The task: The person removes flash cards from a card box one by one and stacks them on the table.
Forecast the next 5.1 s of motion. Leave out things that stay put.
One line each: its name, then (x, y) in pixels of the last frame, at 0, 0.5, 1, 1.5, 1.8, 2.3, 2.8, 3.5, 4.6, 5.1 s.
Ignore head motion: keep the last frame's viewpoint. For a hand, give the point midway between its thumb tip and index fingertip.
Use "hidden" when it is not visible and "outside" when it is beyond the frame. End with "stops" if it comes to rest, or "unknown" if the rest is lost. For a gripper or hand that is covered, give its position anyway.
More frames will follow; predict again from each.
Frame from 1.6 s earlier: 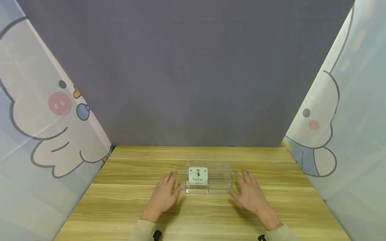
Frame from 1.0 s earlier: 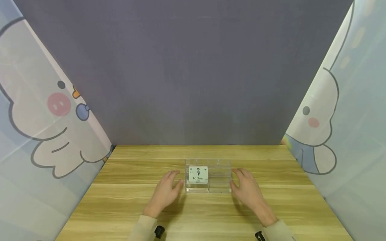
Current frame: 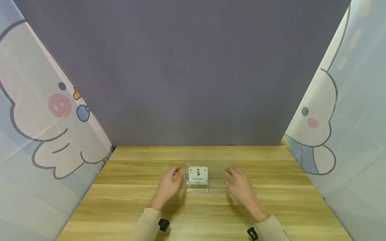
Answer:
left hand: (181, 173) (183, 169) (183, 167) (184, 165) (185, 163) stops
right hand: (225, 178) (222, 177) (219, 177) (215, 175) (214, 174) (213, 173) (211, 173) (205, 172) stops

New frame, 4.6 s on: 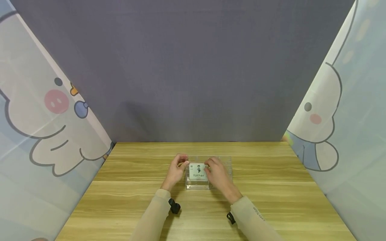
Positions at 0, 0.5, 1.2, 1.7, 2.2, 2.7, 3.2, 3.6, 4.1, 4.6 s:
father flash card: (198, 172) (198, 171) (199, 169) (200, 165) (202, 167) (204, 168) (207, 168) (211, 168) (213, 169) (215, 173)
right hand: (204, 170) (204, 169) (204, 166) (206, 163) (208, 162) (210, 162) (213, 161) (217, 162) (220, 163) (222, 166)

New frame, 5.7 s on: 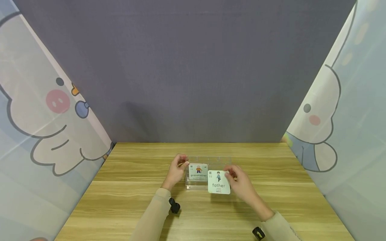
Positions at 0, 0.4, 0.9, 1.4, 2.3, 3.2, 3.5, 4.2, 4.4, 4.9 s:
father flash card: (219, 182) (219, 184) (219, 189) (220, 194) (221, 204) (220, 207) stops
right hand: (225, 176) (225, 179) (225, 183) (225, 189) (225, 199) (224, 203) (224, 204) (225, 201) (224, 198) (219, 190)

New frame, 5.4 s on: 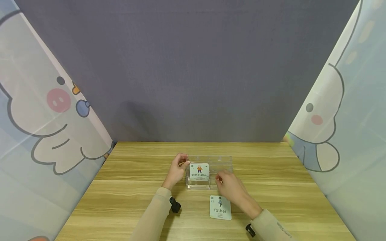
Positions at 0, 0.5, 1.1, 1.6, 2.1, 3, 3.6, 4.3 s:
right hand: (216, 185) (213, 180) (210, 173) (208, 170) (205, 168) stops

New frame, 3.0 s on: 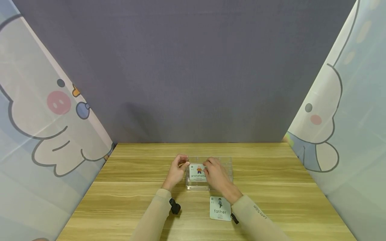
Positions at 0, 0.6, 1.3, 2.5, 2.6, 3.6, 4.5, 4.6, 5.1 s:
grandfather flash card: (199, 173) (199, 172) (199, 171) (201, 168) (201, 168) (204, 169) (208, 171) stops
right hand: (203, 171) (203, 170) (203, 169) (206, 166) (206, 165) (210, 164) (214, 165) stops

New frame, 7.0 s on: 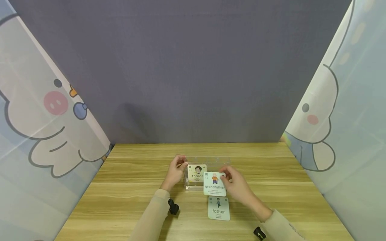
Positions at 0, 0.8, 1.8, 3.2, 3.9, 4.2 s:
grandfather flash card: (215, 184) (216, 190) (218, 197) (219, 206) stops
right hand: (221, 179) (222, 186) (223, 193) (223, 201) stops

